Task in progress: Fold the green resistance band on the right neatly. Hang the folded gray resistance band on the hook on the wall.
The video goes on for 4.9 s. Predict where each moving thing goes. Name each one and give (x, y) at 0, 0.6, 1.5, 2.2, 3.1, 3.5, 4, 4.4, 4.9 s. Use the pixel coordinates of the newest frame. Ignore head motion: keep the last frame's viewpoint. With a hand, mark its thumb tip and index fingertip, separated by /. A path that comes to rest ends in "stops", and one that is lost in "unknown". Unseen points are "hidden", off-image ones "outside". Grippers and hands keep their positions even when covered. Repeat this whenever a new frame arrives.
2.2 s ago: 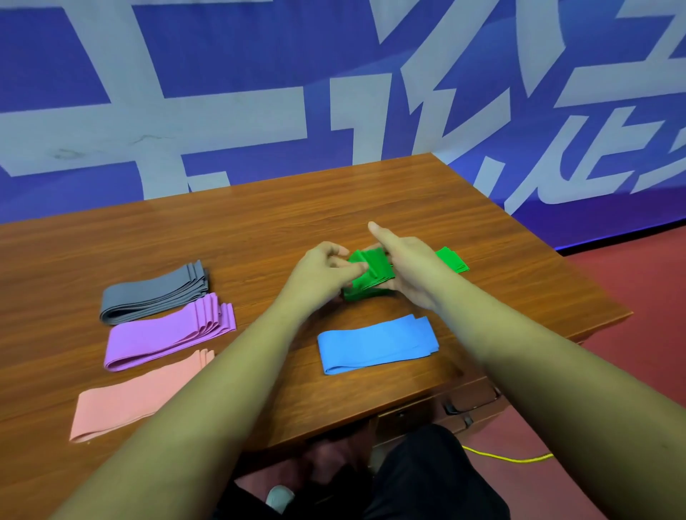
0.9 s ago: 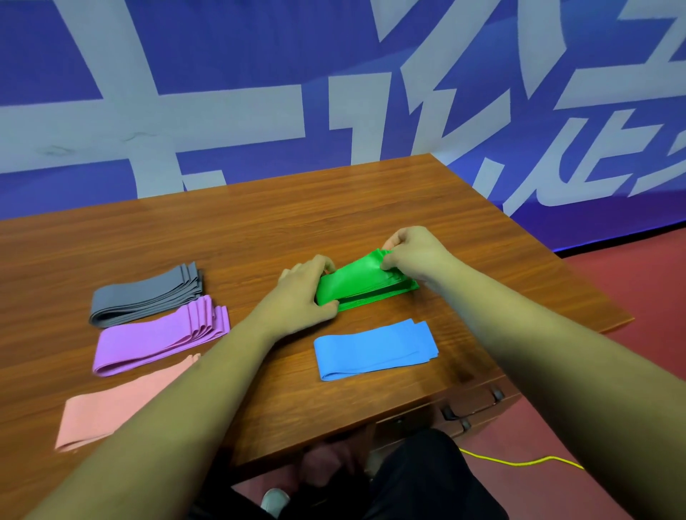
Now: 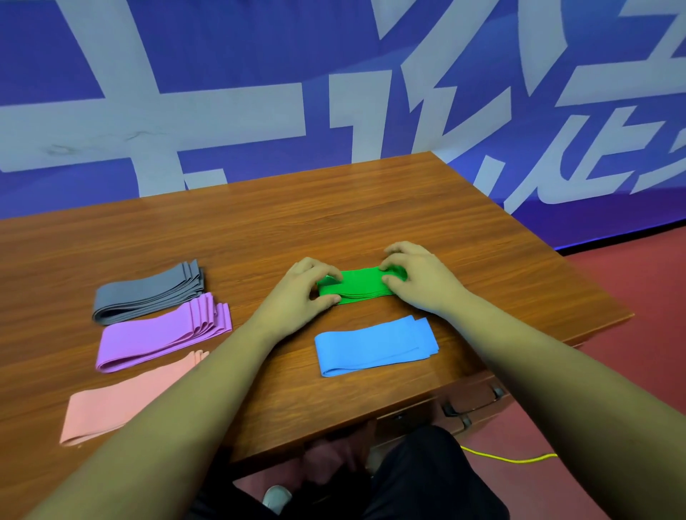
green resistance band: (361, 284) (362, 283) (371, 271) stops
gray resistance band: (149, 293) (149, 293) (149, 293) (132, 300) (118, 277) (45, 64) outside outside outside
left hand: (338, 300)/(342, 280) (341, 300)/(341, 282) (84, 302)/(88, 294) (91, 287)/(103, 285) (85, 268)/(93, 257) (5, 28)/outside outside unknown
right hand: (386, 276)/(379, 266) (386, 280)/(375, 263) (189, 267)/(191, 256) (111, 273)/(125, 265) (97, 249)/(100, 248) (24, 5)/outside outside unknown

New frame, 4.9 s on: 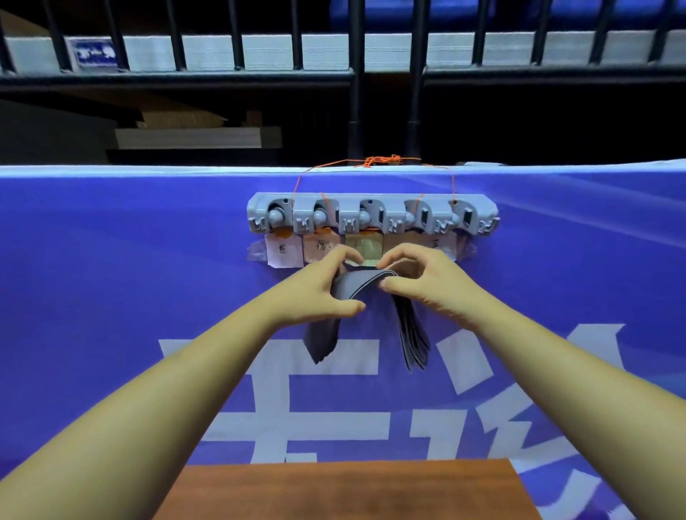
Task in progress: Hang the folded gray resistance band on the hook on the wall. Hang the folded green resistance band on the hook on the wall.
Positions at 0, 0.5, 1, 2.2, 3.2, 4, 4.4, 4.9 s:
gray resistance band: (364, 287) (405, 243) (406, 244) (399, 266) (400, 257) stops
left hand: (364, 304)/(365, 268) (395, 236)/(389, 225) (393, 229)/(390, 222) (391, 237)/(394, 220) (356, 494)/(355, 499) outside outside outside
right hand: (382, 284)/(380, 272) (422, 229)/(417, 222) (416, 223)/(407, 220) (409, 232)/(408, 224) (418, 519)/(421, 512) outside outside outside

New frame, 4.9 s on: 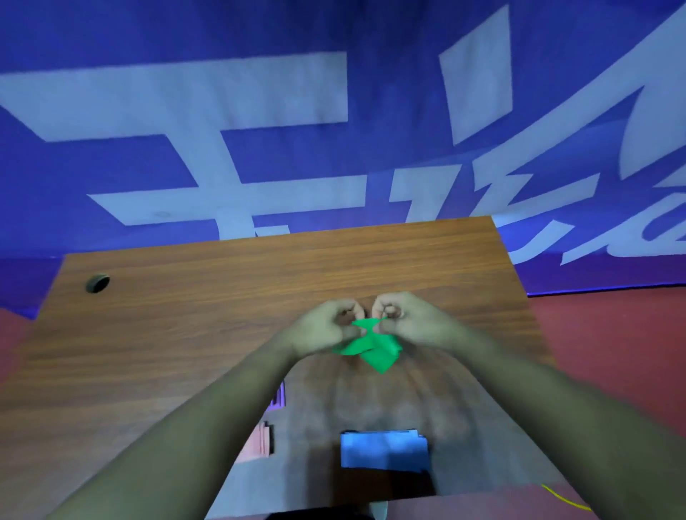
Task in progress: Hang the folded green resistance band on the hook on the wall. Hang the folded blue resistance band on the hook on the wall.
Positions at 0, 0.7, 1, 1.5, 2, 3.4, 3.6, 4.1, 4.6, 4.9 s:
green resistance band: (372, 342) outside outside outside outside outside outside outside stops
left hand: (363, 332)/(362, 324) outside unknown
right hand: (378, 330)/(376, 324) outside outside outside outside outside outside outside (321, 266)/(337, 250) (329, 370)/(342, 361)

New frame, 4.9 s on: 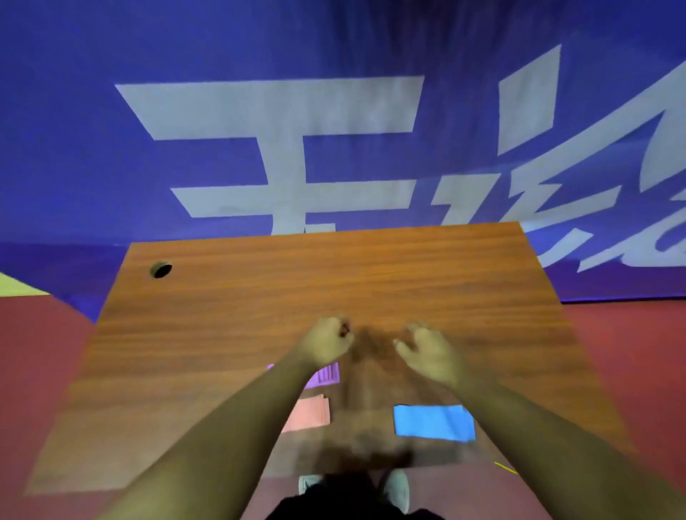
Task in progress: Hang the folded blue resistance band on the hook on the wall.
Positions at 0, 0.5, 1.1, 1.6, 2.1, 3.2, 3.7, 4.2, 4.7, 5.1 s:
blue resistance band: (433, 421) (433, 421) (424, 414) (451, 315) (471, 162) outside outside outside outside outside
left hand: (345, 335)/(349, 336) (385, 406)/(390, 400) (400, 421)/(403, 413) (425, 316)/(423, 310) (466, 133)/(451, 110) outside outside outside outside outside
right hand: (397, 342)/(404, 336) (408, 418)/(408, 386) (415, 423)/(409, 416) (446, 314)/(441, 311) (470, 130)/(458, 120) outside outside outside outside outside

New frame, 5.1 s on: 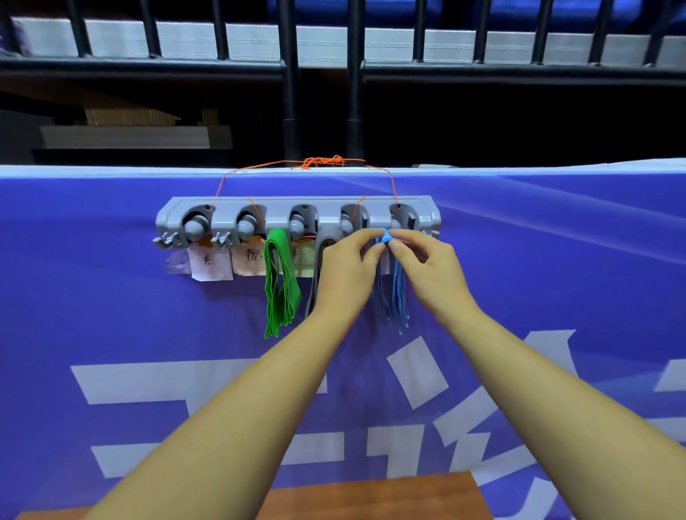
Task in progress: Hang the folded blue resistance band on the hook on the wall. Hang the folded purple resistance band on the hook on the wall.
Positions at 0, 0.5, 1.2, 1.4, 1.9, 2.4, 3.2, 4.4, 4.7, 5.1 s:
purple resistance band: outside outside outside outside outside outside outside (171, 357) (173, 309) (152, 248)
left hand: (379, 242)/(382, 230) (377, 248)/(384, 233) (282, 464)/(287, 466) outside outside outside outside (172, 340)/(188, 311) (156, 321)/(169, 279) (132, 241)/(133, 230)
right hand: (396, 242)/(388, 233) (395, 245)/(386, 237) (363, 449)/(373, 432) outside outside outside outside (176, 333)/(185, 304) (177, 292)/(176, 278) (161, 238)/(164, 228)

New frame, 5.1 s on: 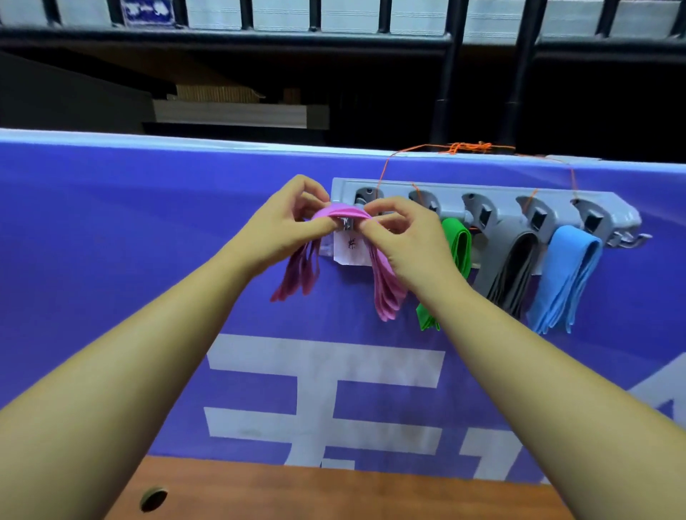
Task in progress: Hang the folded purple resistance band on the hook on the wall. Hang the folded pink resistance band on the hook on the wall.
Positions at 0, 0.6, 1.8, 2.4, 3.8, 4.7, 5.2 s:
purple resistance band: (343, 231) (336, 263) (338, 254) stops
pink resistance band: outside outside outside outside outside (388, 375) (403, 312)
left hand: (342, 223)/(328, 210) (340, 236)/(341, 214) (266, 396)/(269, 395) outside outside (411, 339)/(407, 313) (424, 261)/(418, 251)
right hand: (362, 221)/(363, 211) (350, 236)/(347, 223) (342, 424)/(352, 395) outside outside (406, 355)/(411, 306) (421, 279)/(424, 262)

